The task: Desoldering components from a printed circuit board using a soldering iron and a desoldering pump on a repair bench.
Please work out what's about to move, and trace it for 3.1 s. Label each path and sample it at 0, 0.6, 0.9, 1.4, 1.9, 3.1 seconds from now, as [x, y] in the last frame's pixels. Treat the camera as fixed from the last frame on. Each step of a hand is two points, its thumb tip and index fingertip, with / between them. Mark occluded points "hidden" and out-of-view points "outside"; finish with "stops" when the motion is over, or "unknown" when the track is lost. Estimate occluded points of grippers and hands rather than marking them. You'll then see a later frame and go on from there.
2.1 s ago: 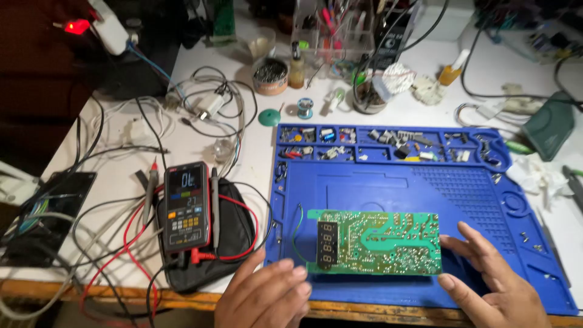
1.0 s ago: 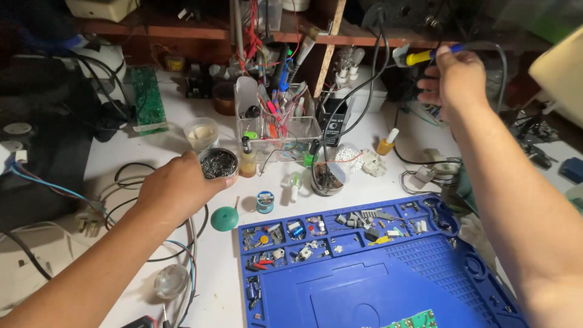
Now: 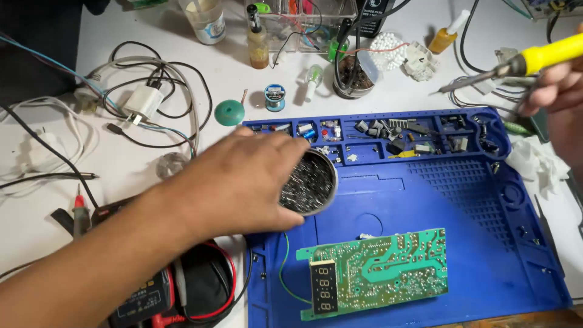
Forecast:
yellow and blue soldering iron: hidden [487, 87] [498, 95] [507, 91] [504, 90] [485, 86]
round tin of steel wool: [306, 182] [346, 199] stops
clear tub of cotton swabs: [387, 52] [387, 52] [401, 42] [395, 42] [417, 30] [204, 39]
left hand: [297, 219]/[304, 145] [355, 89]/[368, 75] [374, 46]/[386, 43] [428, 11]/outside [438, 33]/[434, 22] [208, 14]/[193, 17]

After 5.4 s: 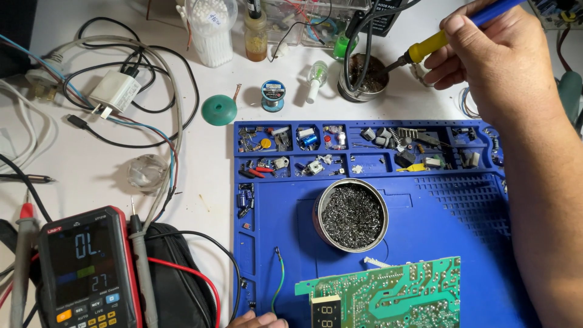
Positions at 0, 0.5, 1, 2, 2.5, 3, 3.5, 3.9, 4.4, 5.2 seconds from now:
yellow and blue soldering iron: [434, 43] [432, 43] [432, 48] [427, 204] [416, 222] [411, 231] [409, 230] [411, 215] [411, 199] [432, 197]
round tin of steel wool: [351, 216] [351, 216] [351, 216] [354, 218] [357, 229] stops
right hand: [451, 19]/[451, 28] [449, 18]/[449, 30] [447, 39]/[446, 31] [454, 191]/[440, 184] [440, 223]/[418, 210] [434, 232]/[417, 219] [430, 228]/[417, 216] [430, 212]/[418, 203] [431, 184]/[418, 182] [456, 172]/[442, 177]

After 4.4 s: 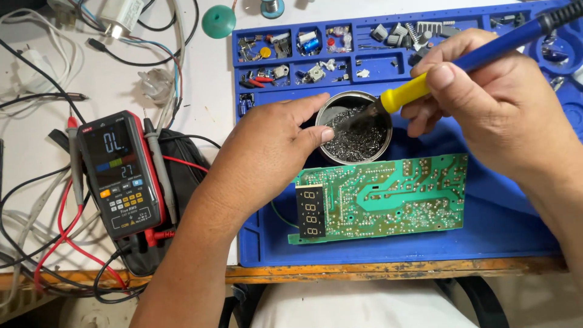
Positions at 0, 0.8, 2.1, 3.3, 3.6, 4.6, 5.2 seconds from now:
yellow and blue soldering iron: [412, 91] [434, 84] outside [552, 237] [552, 241] [545, 244] [544, 244]
green circuit board with display: [380, 198] [380, 198] [358, 211] [350, 209] [350, 209] [353, 216] [355, 217]
left hand: [329, 131]/[328, 94] [328, 132]/[328, 95] [370, 251]/[404, 182] [392, 247]/[394, 179] [390, 247]/[393, 179] [424, 222]/[435, 177] [431, 220]/[438, 180]
right hand: [433, 68]/[422, 72] [462, 46]/[449, 60] outside [573, 251]/[562, 219] [569, 260]/[556, 228] [563, 270]/[555, 239] [561, 269]/[555, 243]

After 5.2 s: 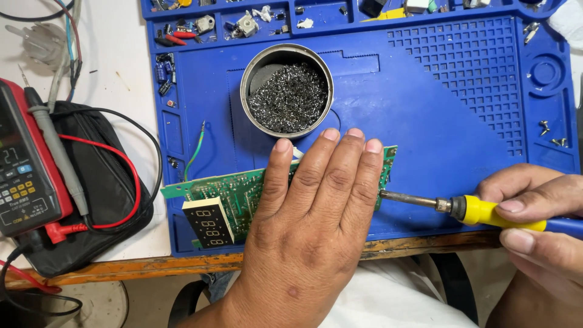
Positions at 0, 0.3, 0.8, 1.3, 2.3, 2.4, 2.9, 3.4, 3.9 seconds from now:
yellow and blue soldering iron: [497, 214] [494, 215] [493, 213] [490, 211] stops
green circuit board with display: [286, 195] [283, 195] [278, 192] [271, 193] [269, 189] [270, 189] [270, 191] [271, 190] [274, 192]
left hand: [364, 195]/[376, 147] [360, 200]/[374, 149] [404, 209]/[382, 148] [387, 291]/[401, 179] stops
right hand: [513, 241]/[509, 213] [512, 241]/[507, 212] [510, 239]/[506, 210] [507, 235]/[505, 206] [504, 238]/[500, 207] [504, 236]/[500, 207] [506, 233]/[499, 201] [507, 233]/[501, 202] [506, 236]/[502, 205]

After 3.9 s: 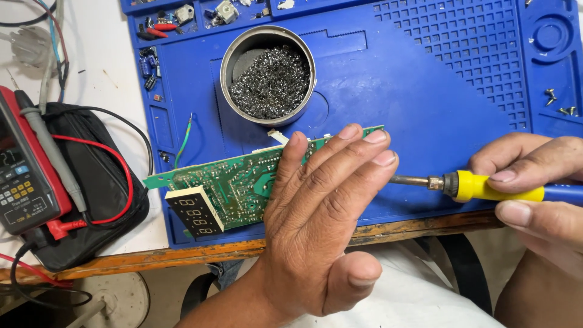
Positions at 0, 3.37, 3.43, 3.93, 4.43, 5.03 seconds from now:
yellow and blue soldering iron: [492, 189] hidden hidden [447, 104] [465, 175] [468, 182]
green circuit board with display: [274, 184] hidden hidden [259, 157] [259, 157] [252, 171]
left hand: [365, 274]/[388, 160] outside outside unknown

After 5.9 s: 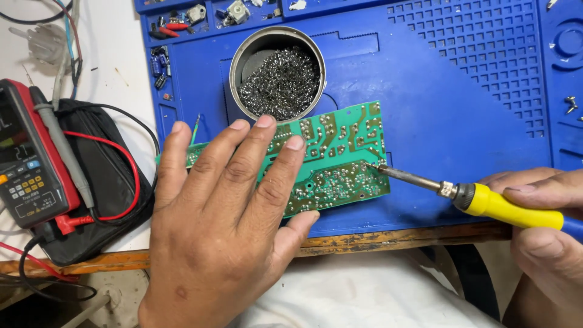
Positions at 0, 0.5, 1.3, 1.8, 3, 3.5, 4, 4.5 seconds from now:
yellow and blue soldering iron: [510, 211] [517, 210] [517, 212] [520, 211] hidden hidden [501, 175] [498, 185]
green circuit board with display: [282, 169] [293, 167] [295, 170] [295, 175] [306, 180] stops
small blue solder spool: outside outside outside outside outside outside outside [286, 198]
left hand: [321, 202]/[298, 144] [332, 203]/[305, 138] [335, 202]/[309, 144] [340, 201]/[316, 159] [254, 205]/[216, 159] outside outside [283, 276]/[314, 213]
right hand: [537, 234]/[522, 192] [546, 233]/[531, 195] stops

